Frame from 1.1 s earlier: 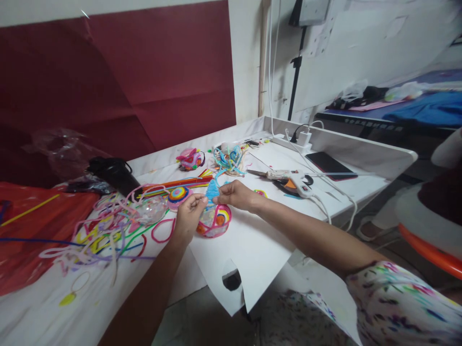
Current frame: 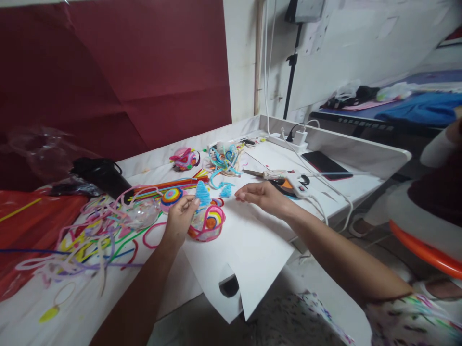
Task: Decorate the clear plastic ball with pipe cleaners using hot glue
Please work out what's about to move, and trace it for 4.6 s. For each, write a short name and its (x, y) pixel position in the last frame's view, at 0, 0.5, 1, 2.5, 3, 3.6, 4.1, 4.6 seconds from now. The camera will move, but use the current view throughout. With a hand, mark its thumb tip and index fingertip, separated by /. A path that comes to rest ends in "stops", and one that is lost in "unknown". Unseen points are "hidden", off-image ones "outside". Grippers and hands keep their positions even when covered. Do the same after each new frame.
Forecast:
clear plastic ball with pink trim and rainbow eyes: (207, 223) (207, 223) (207, 223) (207, 223) (203, 224) (212, 211) (227, 193) (213, 211)
light blue pipe cleaner triangle: (202, 194) (202, 194) (201, 192) (202, 195) (198, 193) (182, 198) (189, 210) (189, 210)
left hand: (200, 200)/(199, 201) (199, 199)/(198, 201) (200, 198)/(197, 199) (199, 200)/(199, 201) (196, 197)/(194, 201) (182, 202)/(179, 209) (188, 211)/(185, 212) (199, 217)/(199, 211)
right hand: (237, 197)/(236, 199) (248, 208)/(248, 212) (264, 204)/(260, 208) (210, 207)/(209, 210) (207, 211)/(209, 212) (220, 196)/(224, 202) (239, 184)/(245, 184) (224, 199)/(225, 201)

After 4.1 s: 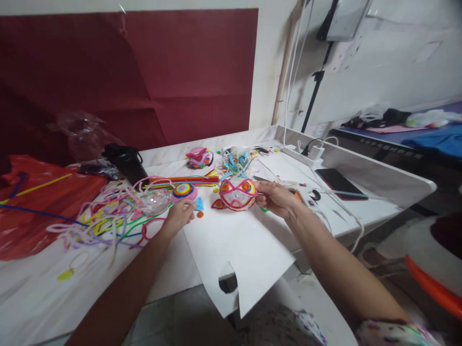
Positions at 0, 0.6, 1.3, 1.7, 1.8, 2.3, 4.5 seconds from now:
clear plastic ball with pink trim and rainbow eyes: (238, 193) (222, 208) (206, 183) stops
pink pipe cleaner loop: (152, 229) (152, 229) (152, 229) (152, 229) (152, 229) (152, 229) (162, 228)
left hand: (197, 205)/(195, 206) (208, 211)/(208, 206) (201, 187)/(194, 173) (205, 187)/(198, 173) (204, 186)/(198, 173) (205, 184)/(199, 173) (152, 228)/(158, 221)
right hand: (251, 186)/(256, 187) (235, 198)/(234, 201) (212, 171)/(210, 173) (211, 172)/(211, 172) unknown

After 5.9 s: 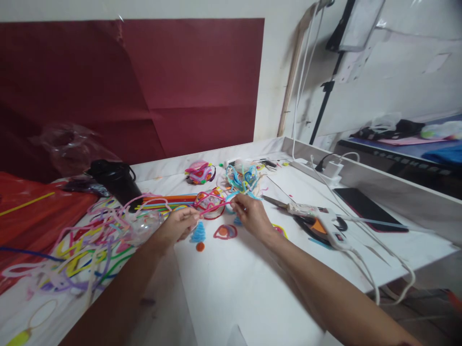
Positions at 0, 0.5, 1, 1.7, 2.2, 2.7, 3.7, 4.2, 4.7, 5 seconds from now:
clear plastic ball with pink trim and rainbow eyes: (210, 204) (210, 204) (210, 204) (212, 212) (212, 212) (212, 212) (212, 223) (213, 221) (211, 211) (215, 206)
pink pipe cleaner loop: (211, 210) (208, 188) (210, 188) (211, 199) (214, 198) (213, 199) (149, 265) stops
purple pipe cleaner: (146, 302) (146, 302) (146, 302) (146, 302) (146, 302) (146, 302) (146, 302) (131, 303) (21, 201) (52, 141)
left hand: (202, 214)/(199, 219) (196, 188)/(197, 190) (199, 190)/(200, 194) (199, 204)/(203, 201) (200, 204)/(204, 202) (200, 204)/(202, 201) (89, 275)/(105, 267) (103, 305)/(115, 305) (54, 221)/(45, 221) (82, 156)/(71, 155)
right hand: (234, 205)/(231, 209) (220, 188)/(220, 190) (222, 191)/(221, 194) (227, 202)/(225, 205) (229, 202)/(225, 202) (227, 205)/(221, 201) (220, 223)/(221, 214) (222, 223)/(223, 214) (224, 211)/(224, 206) (227, 208)/(226, 203)

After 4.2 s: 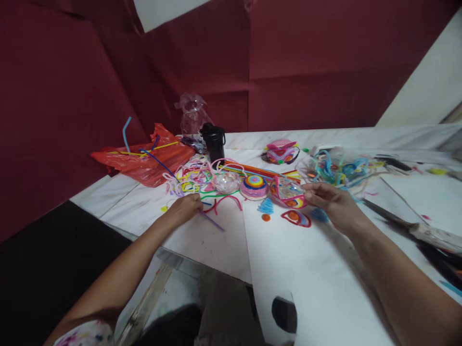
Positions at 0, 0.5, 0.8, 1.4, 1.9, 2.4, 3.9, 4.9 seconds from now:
clear plastic ball with pink trim and rainbow eyes: (289, 192) (292, 182) (298, 178) (297, 182) (290, 191) (285, 202) (286, 222) (286, 222)
purple pipe cleaner: (209, 218) (183, 131) (202, 95) (263, 152) (272, 176) (278, 181) (287, 199) (288, 203)
left hand: (199, 209)/(204, 213) (195, 147)/(191, 145) (215, 106)/(209, 105) (265, 152)/(262, 157) (279, 174)/(272, 177) (274, 182)/(263, 187) (276, 200)/(266, 203) (278, 203)/(268, 204)
right hand: (303, 195)/(303, 190) (311, 184)/(309, 181) (318, 182)/(313, 179) (325, 182)/(316, 176) (320, 187)/(310, 183) (311, 192)/(302, 189) (327, 201)/(315, 189) (309, 208)/(304, 211)

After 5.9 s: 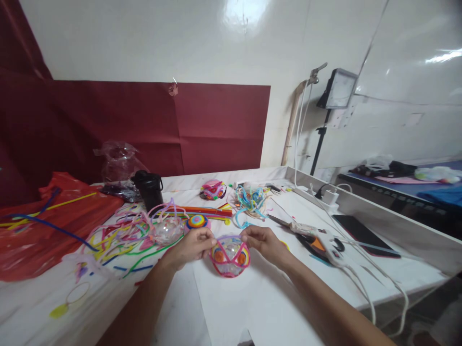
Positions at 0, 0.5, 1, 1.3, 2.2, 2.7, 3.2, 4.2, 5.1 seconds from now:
purple pipe cleaner: (229, 236) (229, 236) (228, 238) (228, 238) (228, 238) (228, 237) (230, 237) (232, 234) (231, 227)
right hand: (241, 237)/(241, 241) (242, 235)/(241, 240) (242, 239)/(242, 240) (240, 239)/(241, 239) (241, 240)/(242, 240) (243, 238)/(245, 240) (244, 239)/(246, 242) (245, 239)/(245, 237) (244, 231)/(234, 227)

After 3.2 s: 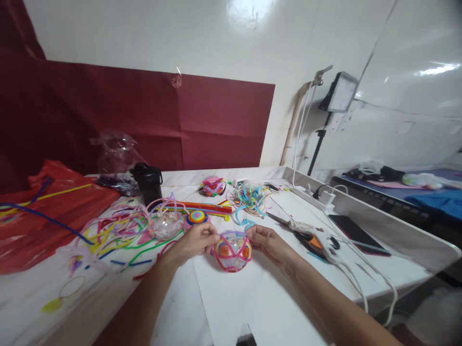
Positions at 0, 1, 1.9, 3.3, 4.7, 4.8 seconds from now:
purple pipe cleaner: (232, 233) (235, 229) (235, 223) (238, 206) (238, 237) (238, 239)
left hand: (222, 237)/(216, 240) (224, 234)/(215, 235) (227, 231)/(214, 234) (225, 240)/(216, 237) (222, 225)/(216, 236) (222, 225)/(217, 235)
right hand: (248, 235)/(249, 237) (247, 234)/(248, 233) (250, 226)/(239, 222) (275, 208)/(270, 209) (277, 251)/(260, 251) (276, 253)/(259, 253)

